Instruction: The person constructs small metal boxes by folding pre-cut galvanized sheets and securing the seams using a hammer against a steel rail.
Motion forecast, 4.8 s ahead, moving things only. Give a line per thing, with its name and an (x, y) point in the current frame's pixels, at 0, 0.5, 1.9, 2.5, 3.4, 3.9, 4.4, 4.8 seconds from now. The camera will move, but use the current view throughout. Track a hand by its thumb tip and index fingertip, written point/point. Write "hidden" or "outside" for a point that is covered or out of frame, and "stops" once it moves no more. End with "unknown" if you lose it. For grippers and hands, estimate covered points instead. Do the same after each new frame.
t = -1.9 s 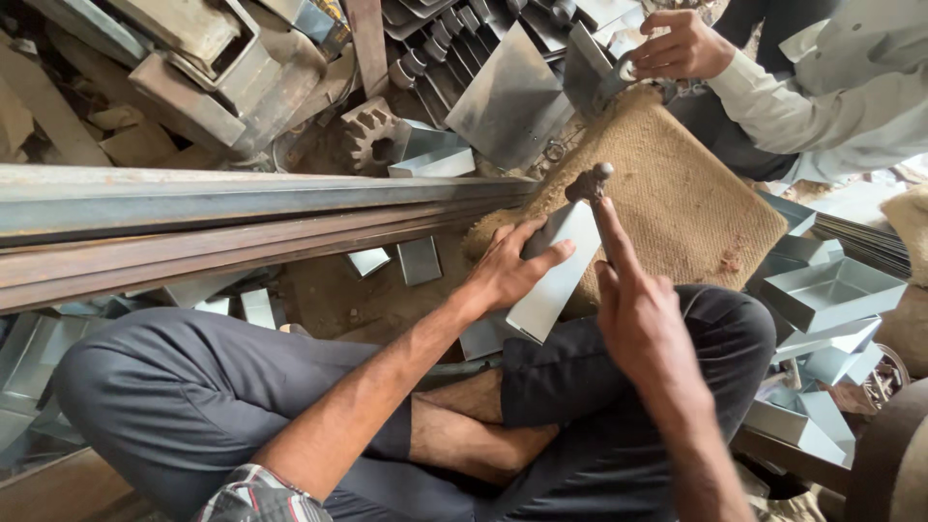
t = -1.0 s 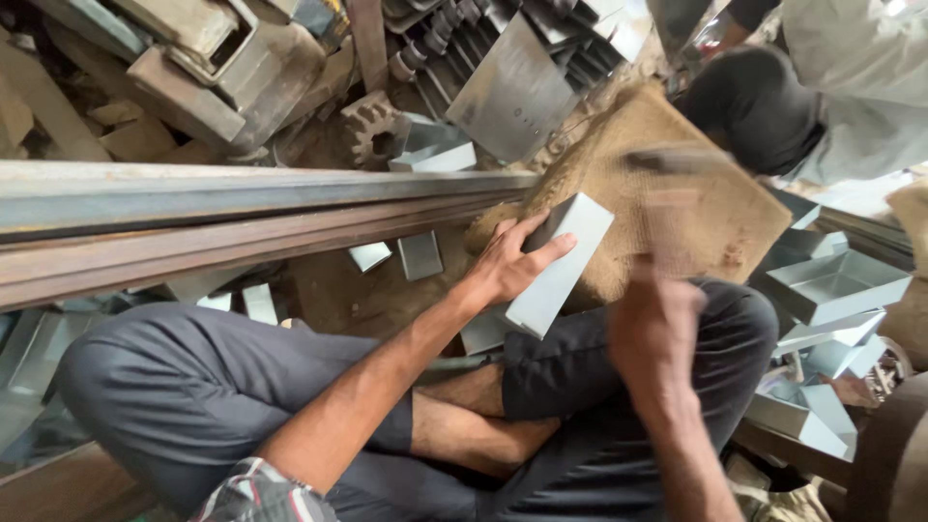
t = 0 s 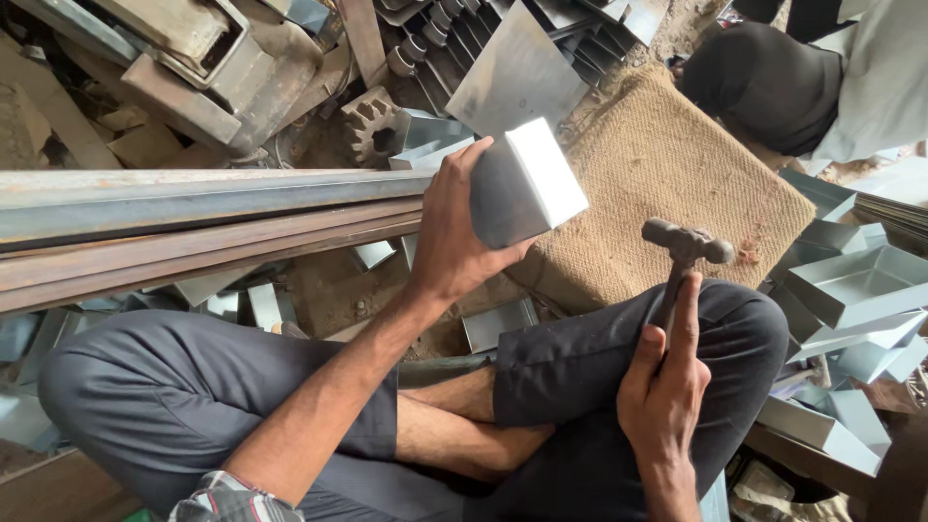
small galvanized metal box: (528, 184) (505, 194) (553, 190) (552, 192) (553, 262) (556, 261) (559, 260) (540, 243)
ball-peen hammer: (679, 276) (637, 258) (683, 275) (808, 286) (667, 241) (636, 189) (649, 160) (686, 203)
left hand: (536, 245)/(486, 140) (518, 243)/(492, 144) (575, 258)/(508, 150) (573, 254)/(510, 146) (553, 245)/(527, 190) (558, 239)/(528, 190) (560, 239)/(530, 191) (535, 213)/(537, 192)
right hand: (654, 324)/(700, 276) (625, 314)/(655, 260) (652, 363)/(697, 296) (719, 346)/(818, 298) (660, 303)/(689, 231) (638, 262)/(654, 185) (629, 249)/(654, 172) (672, 251)/(688, 199)

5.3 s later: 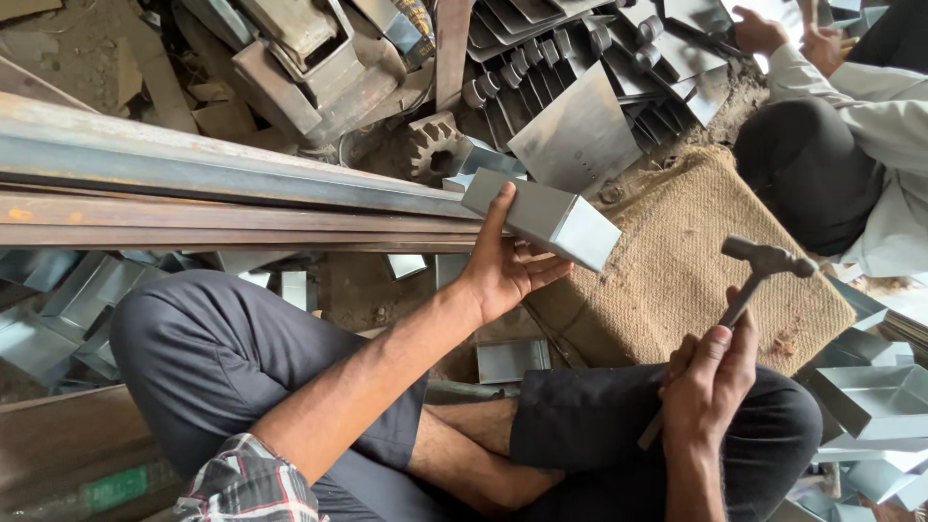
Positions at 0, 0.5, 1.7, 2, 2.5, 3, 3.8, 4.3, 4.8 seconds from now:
small galvanized metal box: (542, 220) (540, 220) (562, 237) (556, 241) (558, 243) (616, 297) (625, 361) (626, 348) (609, 295)
ball-peen hammer: (745, 294) (734, 287) (886, 505) (685, 319) (680, 331) (737, 358) (737, 371) (799, 376) (768, 355)
left hand: (505, 191)/(539, 219) (529, 211)/(538, 226) (571, 239)/(543, 229) (570, 241)/(545, 233) (571, 240)/(546, 232) (644, 332)/(601, 250) (593, 267)/(618, 312) (594, 392)/(633, 296) (594, 350)/(623, 243)
right hand: (724, 325)/(730, 292) (708, 320)/(722, 289) (779, 427)/(781, 419) (669, 378)/(676, 380) (661, 379)/(648, 391) (722, 384)/(688, 389) (717, 384)/(689, 397) (783, 408)/(739, 400) (750, 396)/(727, 411)

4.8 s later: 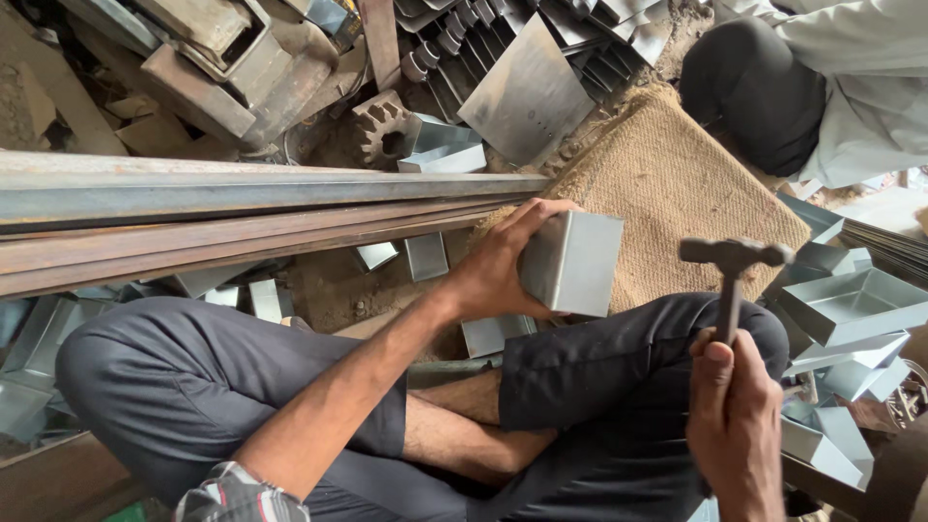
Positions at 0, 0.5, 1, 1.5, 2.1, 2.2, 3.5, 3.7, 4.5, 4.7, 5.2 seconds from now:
small galvanized metal box: (571, 262) (583, 248) (583, 251) (583, 252) (583, 251) (586, 249) (554, 213) (551, 207) (579, 218) (575, 239) (583, 254)
ball-peen hammer: (729, 297) (851, 296) (832, 273) (660, 223) (680, 211) (825, 178) (785, 340) (776, 334) (768, 338) (787, 344) (784, 297)
left hand: (565, 319)/(577, 209) (569, 310)/(579, 194) (572, 310)/(586, 198) (568, 310)/(582, 197) (567, 309)/(581, 198) (567, 309)/(579, 195) (565, 270)/(578, 232) (564, 254)/(592, 248) (590, 258)/(633, 210) (610, 298)/(636, 217) (603, 286)/(597, 235)
right hand: (716, 339)/(698, 357) (707, 294)/(708, 306) (673, 277)/(680, 279) (706, 280)/(707, 280) (704, 293)/(709, 292) (761, 297)/(754, 285) (764, 370)/(721, 373) (758, 363)/(718, 368) (746, 371)/(705, 372) (761, 376)/(716, 379) (750, 354)/(740, 358)

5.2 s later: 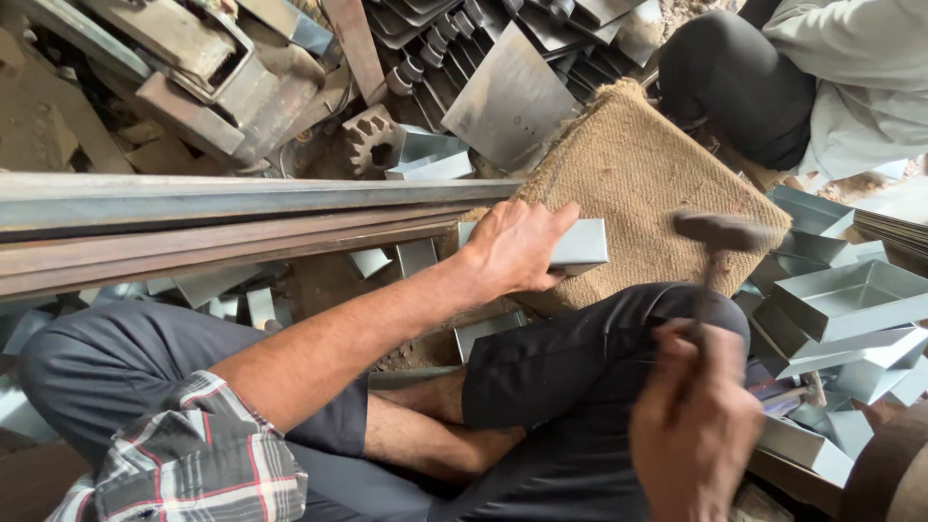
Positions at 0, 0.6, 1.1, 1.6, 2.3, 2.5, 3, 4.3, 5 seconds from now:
small galvanized metal box: (539, 244) (540, 241) (539, 246) (546, 260) (521, 286) (490, 283) (470, 259) (495, 262) (502, 266)
ball-peen hammer: (712, 276) (789, 288) (689, 258) (725, 304) (738, 294) (737, 292) (682, 266) (713, 296) (677, 287)
left hand: (561, 277)/(552, 224) (562, 277)/(549, 226) (569, 279)/(550, 225) (606, 254)/(582, 238) (544, 267)/(518, 242) (492, 246)/(470, 234) (493, 245)/(457, 204) (489, 261)/(501, 233) (497, 269)/(491, 231)
right hand: (677, 335)/(673, 341) (706, 331)/(698, 342) (654, 305)/(652, 321) (696, 329)/(667, 332) (707, 326)/(680, 332) (708, 323)/(681, 326) (658, 295)/(644, 304) (665, 312)/(646, 316) (635, 309)/(631, 318)

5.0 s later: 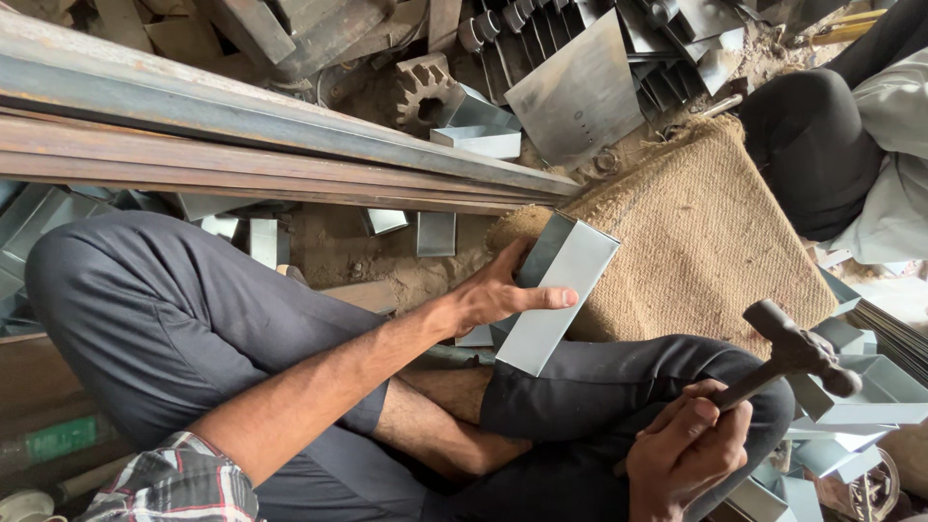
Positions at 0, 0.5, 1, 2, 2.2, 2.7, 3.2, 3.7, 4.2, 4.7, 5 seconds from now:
small galvanized metal box: (555, 293) (547, 280) (545, 282) (603, 202) (630, 231) (621, 235) (609, 224) (560, 264) (513, 238) (517, 253) (548, 290)
ball-peen hammer: (757, 380) (742, 375) (751, 381) outside (767, 425) outside (712, 422) outside (634, 213) (839, 498) (669, 314)
left hand: (562, 303)/(543, 247) (559, 284)/(557, 258) (558, 285)/(551, 259) (619, 269)/(579, 152) (623, 295)/(620, 169) (612, 301)/(615, 181) (604, 294)/(602, 172) (585, 285)/(556, 199) (527, 213)/(497, 189) (535, 221)/(518, 202) (556, 268)/(551, 231)
right hand: (710, 392)/(687, 391) (705, 391)/(683, 389) (712, 391)/(688, 388) outside/(828, 518) (742, 461)/(718, 457) (764, 461)/(749, 462) (682, 453)/(660, 450) (829, 331)/(831, 326) (628, 237)/(627, 253) (717, 361)/(721, 349) (650, 349)/(624, 355)

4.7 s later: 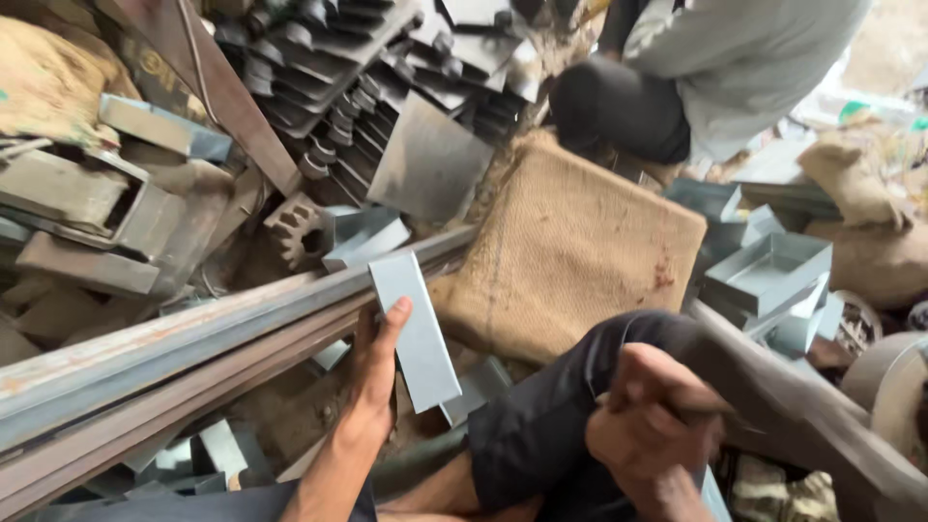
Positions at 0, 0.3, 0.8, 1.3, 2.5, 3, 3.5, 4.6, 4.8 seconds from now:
small galvanized metal box: (415, 331) (449, 352) (458, 361) (464, 361) (469, 364) (475, 361) (474, 357) (470, 366) (470, 366)
ball-peen hammer: (732, 406) (553, 316) (649, 373) (647, 334) (542, 199) (480, 233) (497, 231) (508, 267) (508, 267)
left hand: (405, 302)/(398, 283) (433, 339)/(433, 295) (452, 344)/(462, 340) (457, 337)/(469, 348) (471, 366)/(454, 334) (470, 364)/(457, 337) stops
right hand: (596, 342)/(594, 329) (557, 352)/(543, 367) (627, 403)/(621, 401) (592, 370)/(603, 364) (565, 235)/(565, 247) (499, 242)/(516, 237) (529, 249)/(537, 232) (576, 228)/(619, 165) (644, 184)/(700, 144)

